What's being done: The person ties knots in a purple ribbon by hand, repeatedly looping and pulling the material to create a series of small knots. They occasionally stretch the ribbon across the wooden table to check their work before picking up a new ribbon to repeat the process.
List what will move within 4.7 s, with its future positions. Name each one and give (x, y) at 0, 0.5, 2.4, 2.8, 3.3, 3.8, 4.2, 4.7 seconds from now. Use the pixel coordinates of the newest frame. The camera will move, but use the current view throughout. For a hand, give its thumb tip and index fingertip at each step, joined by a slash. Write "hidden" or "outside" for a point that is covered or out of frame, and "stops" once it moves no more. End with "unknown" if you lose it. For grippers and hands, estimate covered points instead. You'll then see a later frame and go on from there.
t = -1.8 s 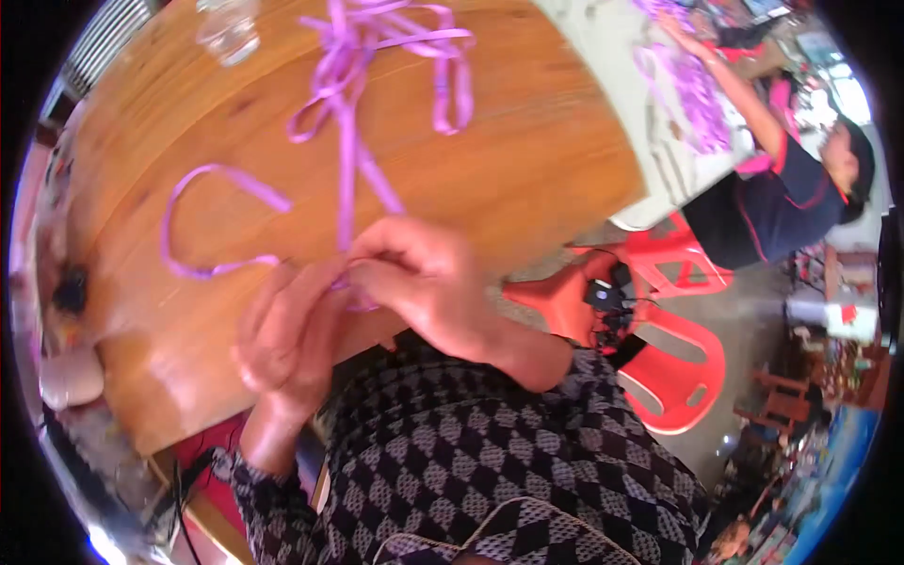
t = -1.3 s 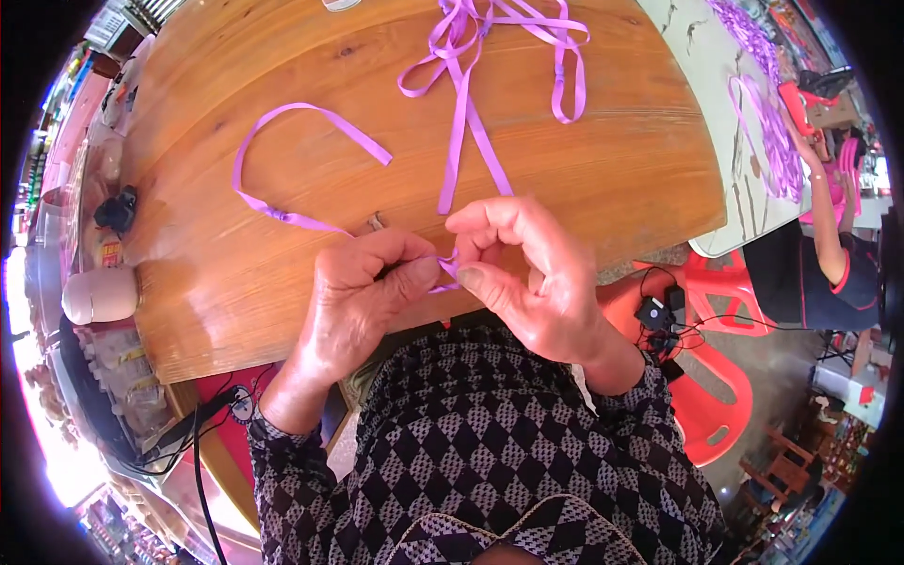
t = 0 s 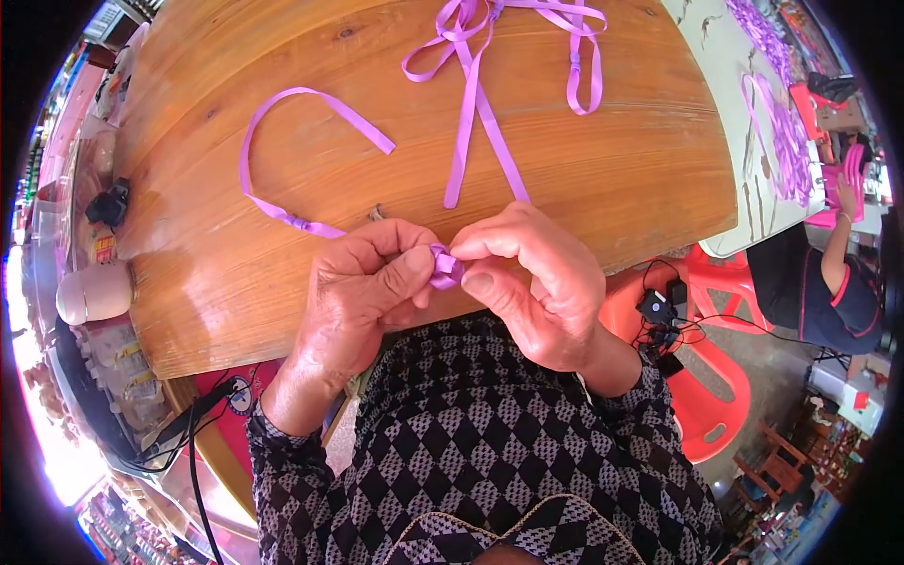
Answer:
left hand: (426, 246)/(442, 255) (438, 263)/(446, 242) (471, 278)/(469, 269) (484, 293)/(486, 283) (470, 300)/(457, 260) (478, 279)/(474, 286) (470, 273)/(464, 287) (468, 278)/(464, 274)
right hand: (463, 274)/(470, 250) (479, 267)/(489, 256) (501, 287)/(514, 257) (479, 313)/(481, 269) (485, 305)/(500, 282) (484, 296)/(491, 266) (495, 280)/(498, 271) (499, 274)/(502, 266)

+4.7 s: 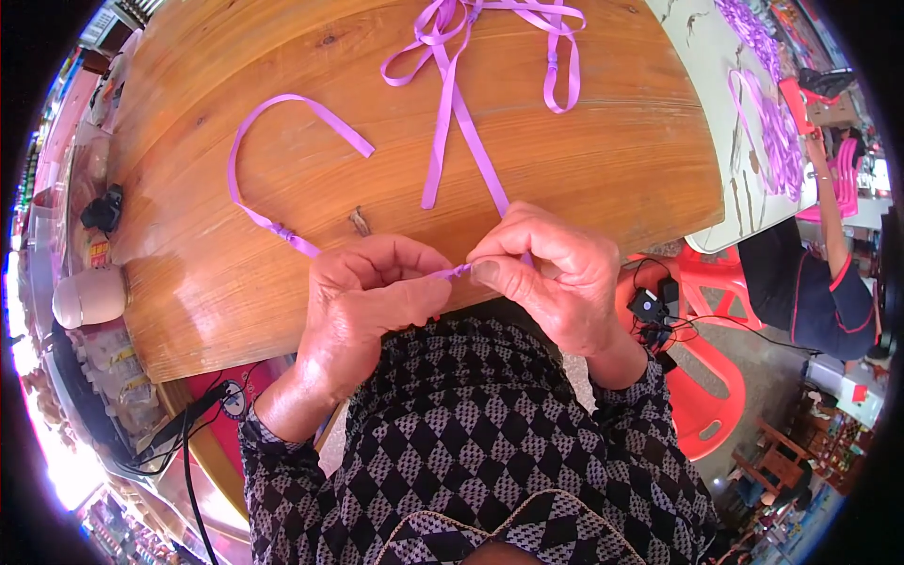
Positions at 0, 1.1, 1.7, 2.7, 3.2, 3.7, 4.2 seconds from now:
purple ribbon with clasp: (282, 232) (283, 234) (279, 234) (283, 241) (326, 196) (278, 308) (276, 320)
left hand: (445, 277)/(442, 273) (427, 304)/(418, 293) (432, 326)/(428, 318) (225, 232)/(179, 173) (306, 221)/(339, 197) (437, 301)/(439, 271) (422, 266)/(422, 242)
right hand: (476, 273)/(480, 265) (465, 316)/(477, 283) (450, 331)/(464, 315) (369, 166)/(376, 157) (483, 224)/(473, 213) (437, 251)/(443, 226) (445, 250)/(440, 218)

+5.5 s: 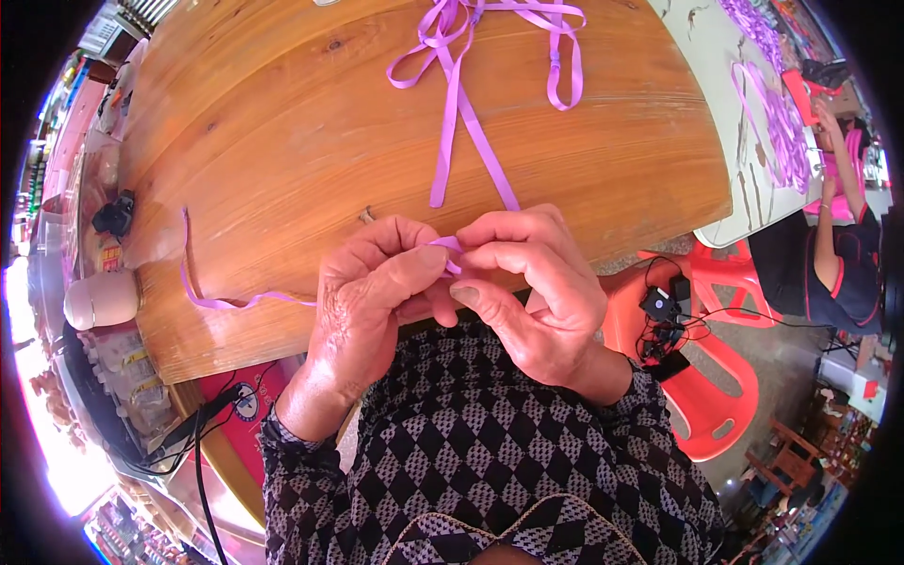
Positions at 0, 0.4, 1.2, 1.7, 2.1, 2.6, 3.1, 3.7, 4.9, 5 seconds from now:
purple ribbon with clasp: (294, 299) (308, 306) (442, 282) (301, 329) (307, 330) (317, 324) (315, 329) (309, 334) (326, 295) (328, 293)
left hand: (430, 243)/(440, 253) (458, 270)/(461, 265) (447, 290)/(443, 233) (473, 294)/(466, 277) (473, 271)/(475, 254) (472, 265)/(470, 257) (472, 276)/(471, 277) (487, 297)/(479, 279) (481, 288)/(480, 285) (476, 292)/(474, 288)
right hand: (461, 281)/(476, 256) (476, 285)/(487, 279) (505, 290)/(520, 294) (520, 282)/(525, 280) (505, 266)/(510, 265) (507, 268)/(515, 255) (490, 292)/(507, 263) (489, 298)/(500, 279) (482, 307)/(490, 273) (484, 302)/(492, 273)

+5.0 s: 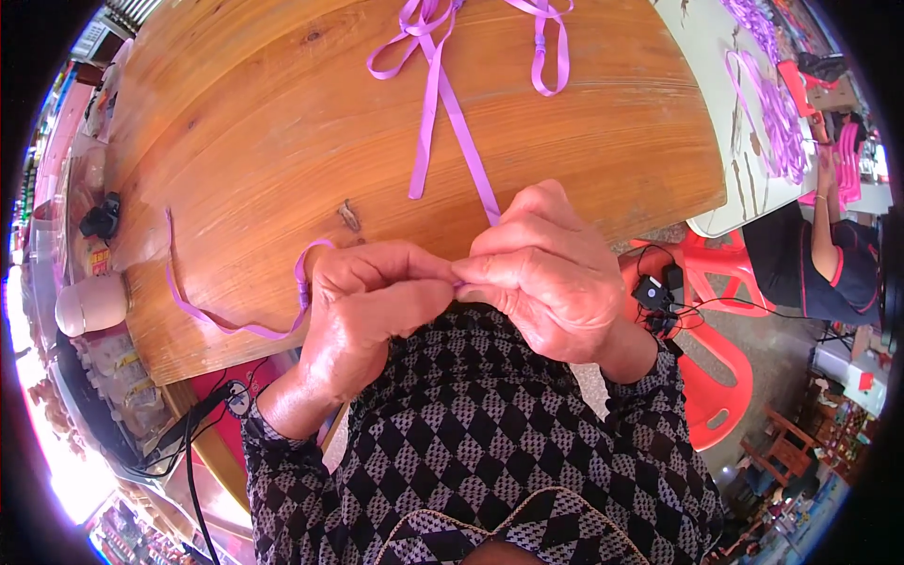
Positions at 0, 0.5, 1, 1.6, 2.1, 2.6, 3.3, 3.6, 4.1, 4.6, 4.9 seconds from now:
purple ribbon with clasp: (304, 292) (300, 295) (302, 293) (300, 300) (375, 261) (421, 253) (415, 204) (404, 190) (406, 193) (432, 154) (439, 150)
left hand: (455, 287)/(454, 283) (446, 287)/(450, 281) (457, 293)/(457, 291) (444, 362)/(439, 347) (357, 278)/(354, 259) (419, 267)/(419, 270) (132, 284)/(137, 311) (135, 280)/(138, 303) (128, 272)/(132, 275) (356, 250)/(363, 213) (396, 263)/(401, 239)
right hand: (465, 298)/(471, 267) (473, 282)/(482, 264) (457, 313)/(474, 282) (529, 332)/(546, 322) (566, 178)/(575, 119) (439, 275)/(421, 239) (726, 181)/(727, 168) (730, 168)/(727, 157) (757, 169)/(747, 161) (465, 251)/(452, 235) (450, 262)/(448, 243)

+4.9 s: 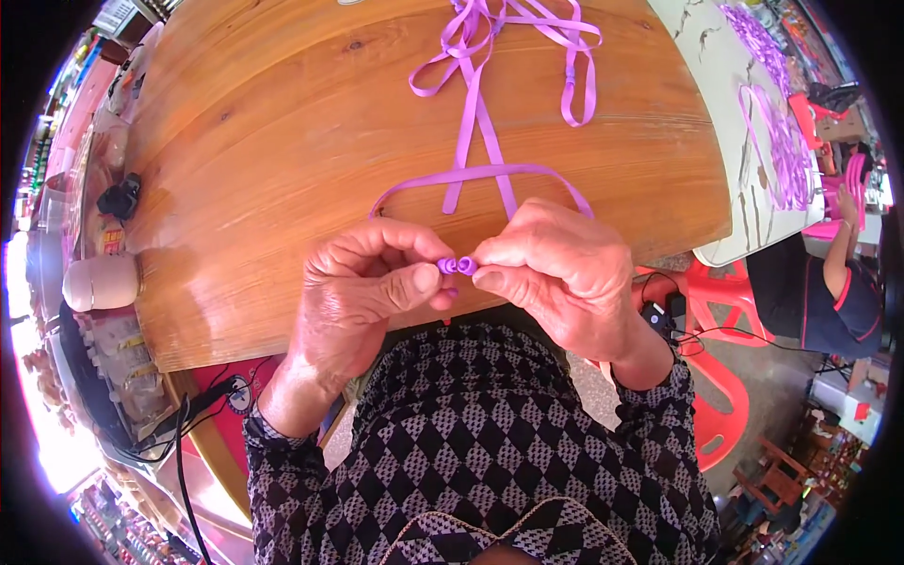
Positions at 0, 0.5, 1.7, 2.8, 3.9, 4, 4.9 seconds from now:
purple ribbon with clasp: (480, 171) (479, 169) (463, 166) (467, 163) (472, 162) (475, 161) (770, 149)
left hand: (432, 271)/(437, 249) (445, 279)/(438, 259) (452, 284)/(452, 266) (455, 282)/(448, 258) (446, 277)/(442, 253) (447, 277)/(445, 252) (486, 225)/(520, 201)
right hand: (481, 275)/(483, 257) (492, 273)/(486, 261) (472, 278)/(485, 262) (474, 269)/(477, 253) (470, 273)/(468, 268) (476, 273)/(472, 266) (758, 96)/(756, 82)

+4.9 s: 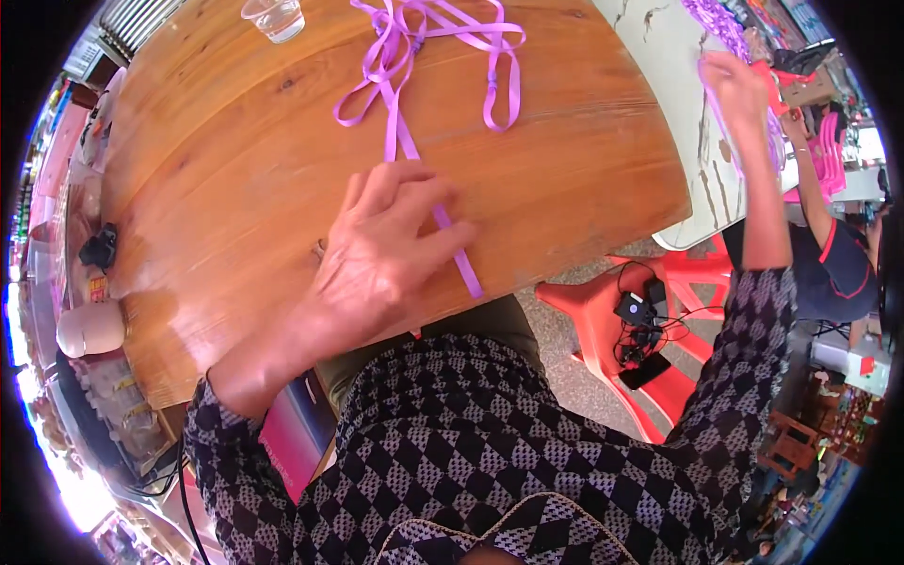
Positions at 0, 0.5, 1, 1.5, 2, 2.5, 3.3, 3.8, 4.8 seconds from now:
purple ribbon with clasp: (723, 120) (743, 121) hidden hidden hidden hidden hidden hidden hidden
purple ribbon with clasp: (395, 110) (390, 150) (233, 176) (193, 225) (207, 239) (216, 239) (219, 236) (222, 239) (230, 246)
left hand: (418, 246)/(445, 218) (433, 261)/(434, 241) (234, 176)/(227, 156) (359, 227)/(371, 221) (393, 264)/(399, 243) (390, 282)/(383, 264) (380, 269)/(370, 263) (395, 320)/(381, 323) (397, 323)/(404, 316)
right hand: (703, 68)/(700, 54) (477, 278)/(468, 253) (525, 120)/(522, 125) (472, 177)/(472, 170) (429, 272)/(393, 252) (396, 253)/(395, 243) (390, 277)/(390, 229) (403, 297)/(407, 259) (407, 304)/(401, 289)

